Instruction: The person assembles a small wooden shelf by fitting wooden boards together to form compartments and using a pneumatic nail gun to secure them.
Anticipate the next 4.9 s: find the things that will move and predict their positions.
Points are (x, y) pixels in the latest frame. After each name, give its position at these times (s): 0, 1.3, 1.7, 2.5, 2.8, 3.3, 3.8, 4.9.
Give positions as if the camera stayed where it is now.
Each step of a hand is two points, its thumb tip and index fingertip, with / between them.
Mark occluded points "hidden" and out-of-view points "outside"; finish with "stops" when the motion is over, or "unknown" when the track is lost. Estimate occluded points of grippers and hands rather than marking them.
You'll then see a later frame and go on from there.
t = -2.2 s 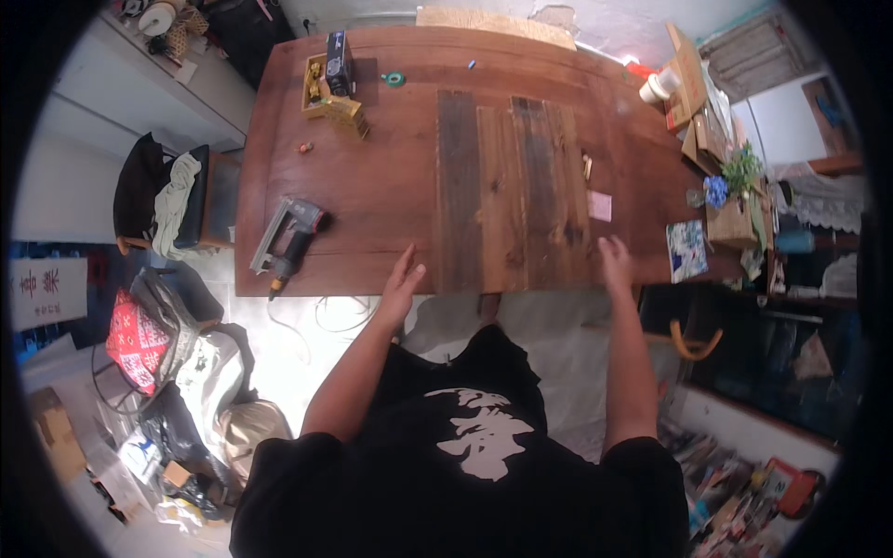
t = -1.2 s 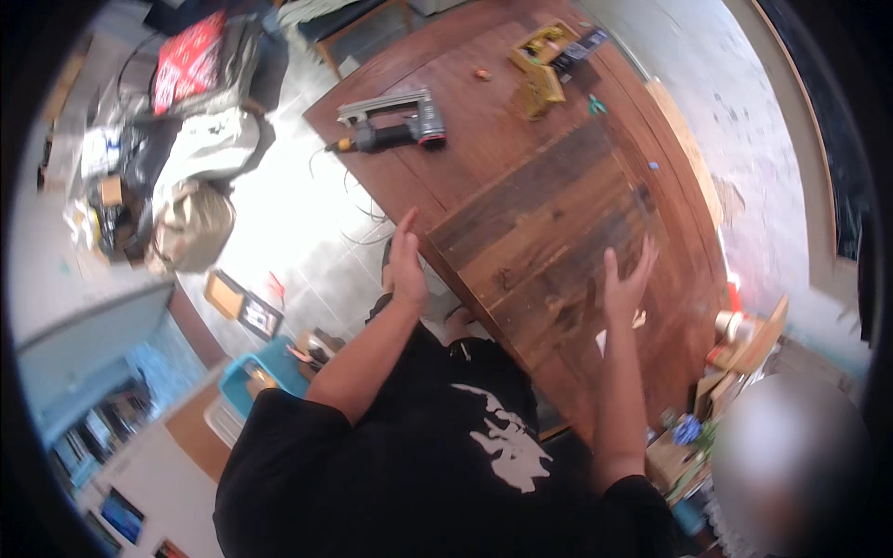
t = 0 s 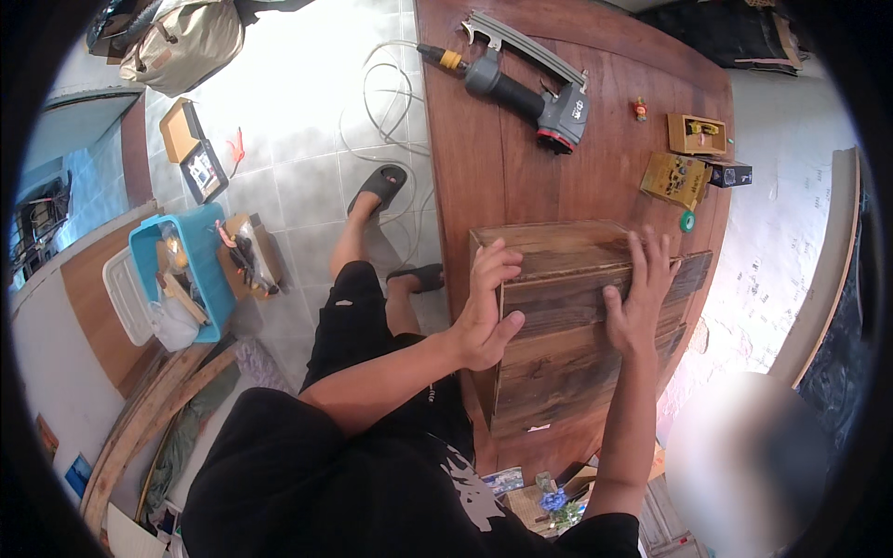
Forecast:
long dark wooden plank: (593, 293) (600, 287) (613, 276) (628, 281) (628, 281) (628, 281) (628, 281) (608, 263)
short brown wooden plank: (565, 346) (565, 346) (565, 346) (611, 312) (609, 305) (595, 334) (595, 369) (549, 403)
dark-stained wooden plank: (565, 384) (565, 384) (565, 384) (565, 384) (565, 384) (565, 384) (607, 380) hidden
knotty brown wooden plank: (561, 413) (561, 413) (561, 413) (603, 398) (598, 400) (589, 408) (594, 407) hidden
left hand: (520, 314)/(515, 268) (528, 287)/(528, 242) (508, 266)/(510, 248) (521, 347)/(553, 305) (533, 334)/(550, 281) (554, 346)/(570, 309) (557, 392)/(566, 354) (485, 306)/(496, 233)
right hand: (605, 277)/(640, 235) (595, 269)/(619, 242) (597, 331)/(642, 338) (567, 365)/(565, 376) (560, 367)/(565, 358) (557, 379)/(563, 369) (565, 382)/(564, 365) (571, 388)/(590, 401)

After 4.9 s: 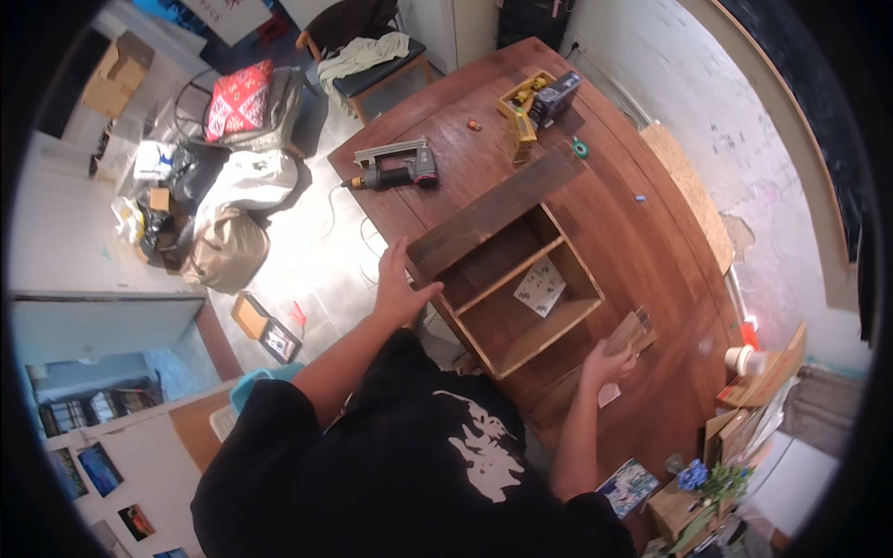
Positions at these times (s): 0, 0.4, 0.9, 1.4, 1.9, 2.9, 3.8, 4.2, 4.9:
long dark wooden plank: (495, 213) (514, 233) (517, 245) (506, 241) (526, 260) (519, 246) (523, 236) (497, 228) (501, 236)
short brown wooden plank: (593, 365) hidden hidden hidden hidden hidden hidden (524, 354) hidden
left hand: (437, 286)/(404, 237) (453, 291)/(428, 245) (451, 295)/(427, 247) (448, 295)/(426, 248) (443, 295)/(415, 254) (433, 281)/(425, 261) (443, 273)/(430, 253) (434, 270)/(423, 254) (421, 277)/(413, 256)
right hand: (602, 340)/(630, 341) (547, 181)/(567, 197) (556, 193)/(565, 218) (539, 235)/(508, 184) (537, 225)/(513, 190) (546, 221)/(518, 189) (538, 234)/(539, 172) (491, 225)/(514, 190) (523, 195)/(548, 208)

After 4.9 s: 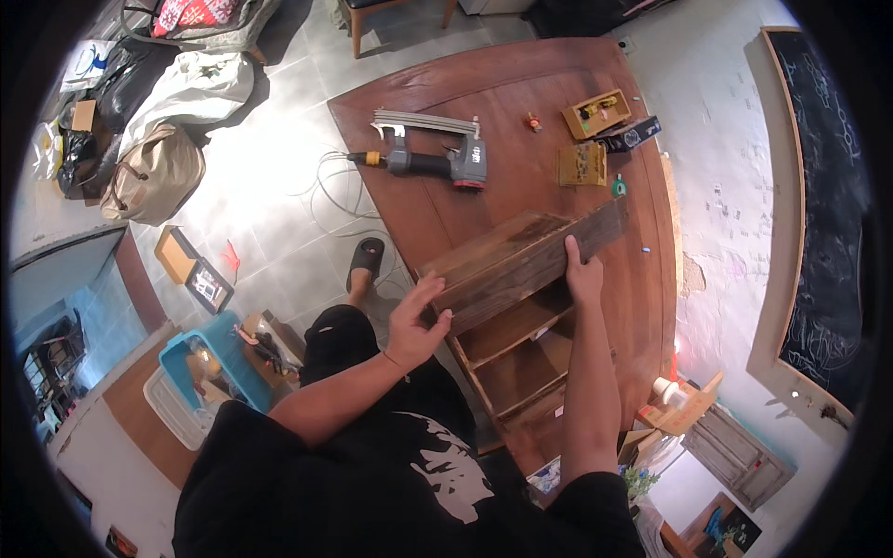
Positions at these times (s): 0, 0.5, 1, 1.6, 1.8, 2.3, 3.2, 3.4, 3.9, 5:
long dark wooden plank: (530, 269) (522, 266) (523, 270) (527, 273) (526, 272) (517, 270) (529, 271) (531, 271) (536, 272) (514, 240)
gray pneumatic nail gun: (433, 153) (433, 153) (433, 153) (433, 153) (433, 153) (433, 153) (438, 152) (436, 152) (446, 149) (317, 324)
left hand: (448, 313)/(442, 288) (440, 305)/(436, 277) (441, 312)/(438, 283) (437, 318)/(434, 287) (435, 318)/(433, 288) (437, 313)/(435, 284) (423, 168)/(434, 149) (436, 163)/(447, 146) (445, 165)/(451, 143) (314, 351)/(313, 320)
right hand: (568, 235)/(577, 244) (575, 237)/(611, 231) (571, 244)/(605, 223) (572, 257)/(609, 240) (571, 256)/(606, 239) (526, 277)/(571, 212) unknown

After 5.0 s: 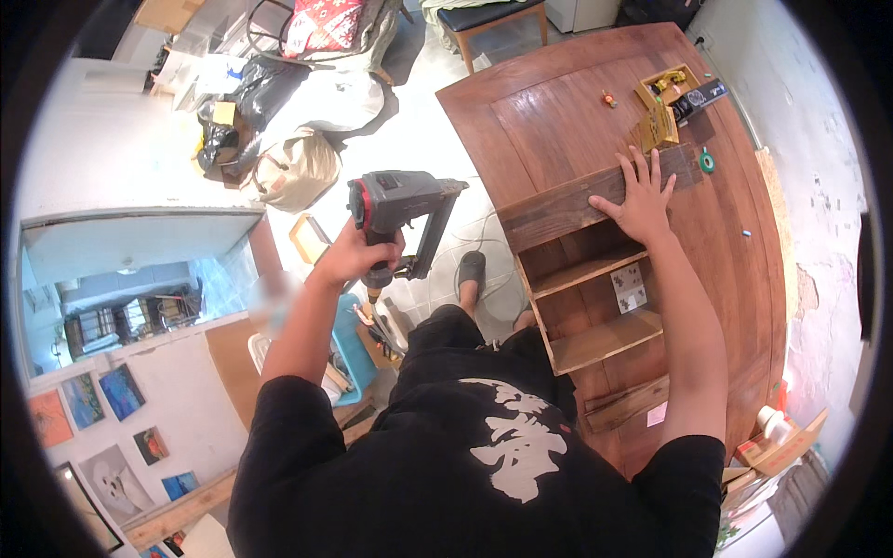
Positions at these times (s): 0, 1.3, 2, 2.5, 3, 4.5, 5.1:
long dark wooden plank: (597, 198) (596, 193) (597, 192) (597, 191) (594, 191) (587, 205) (616, 211)
gray pneumatic nail gun: (400, 220) (456, 212) (454, 211) (455, 210) (437, 211) (390, 272) (409, 268)
left hand: (396, 254)/(401, 228) (431, 240)/(430, 230) (428, 241)/(430, 229) (430, 240)/(430, 229) (406, 249)/(421, 226) (396, 293)/(397, 283) (402, 304)/(401, 294)

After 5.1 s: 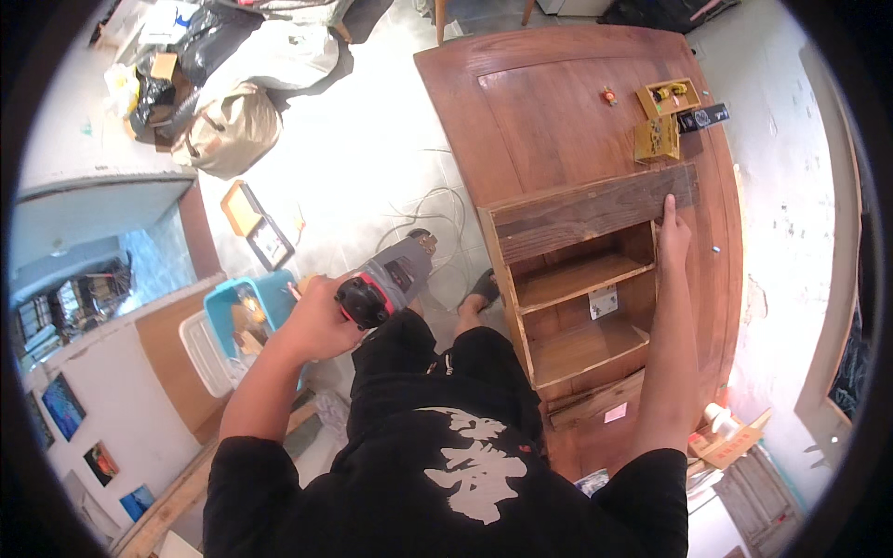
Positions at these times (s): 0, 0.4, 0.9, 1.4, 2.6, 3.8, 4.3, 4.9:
long dark wooden plank: (597, 212) (587, 201) (589, 197) stops
gray pneumatic nail gun: (384, 283) (419, 253) (428, 237) (432, 236) (427, 232) (427, 244) (430, 245) (433, 255)
left hand: (369, 319)/(367, 307) (400, 291)/(400, 277) (404, 277)/(400, 266) (413, 280)/(404, 268) (408, 275)/(406, 259) (408, 285)/(409, 268) (408, 284)/(411, 268) (412, 298)/(414, 282)
right hand: (671, 196)/(662, 211) (647, 194)/(683, 193) (646, 192)/(682, 201) (640, 191)/(670, 179) stops

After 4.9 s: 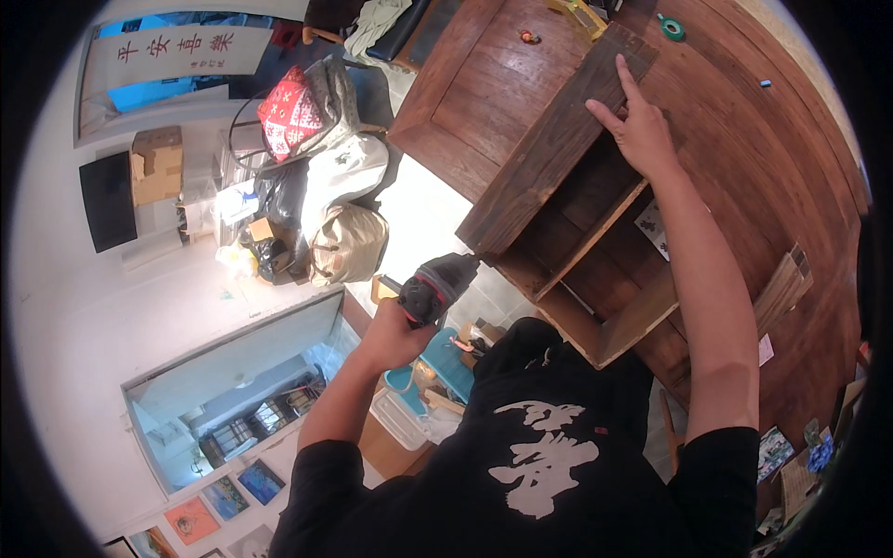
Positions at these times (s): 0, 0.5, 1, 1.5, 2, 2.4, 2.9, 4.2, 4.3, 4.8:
wooden shelf box with divider: (589, 244) (589, 244) (589, 244) (589, 244) (589, 244) (589, 244) (589, 244) (589, 244) (589, 244) (619, 234)
long dark wooden plank: (557, 142) (557, 142) (556, 141) (558, 141) (556, 140) (555, 142) (556, 142) (580, 164) (582, 167) (638, 169)
gray pneumatic nail gun: (435, 287) (436, 285) (436, 286) (437, 287) (442, 290) (444, 291) (445, 292) (434, 163) (437, 165) (435, 175)
left hand: (430, 325)/(431, 312) (432, 322)/(434, 310) (433, 323)/(435, 309) (431, 323)/(434, 310) (436, 328)/(439, 315) (438, 327)/(442, 314) (440, 328)/(442, 314) (435, 184)/(427, 156) (437, 187)/(430, 158) (429, 201)/(428, 175)

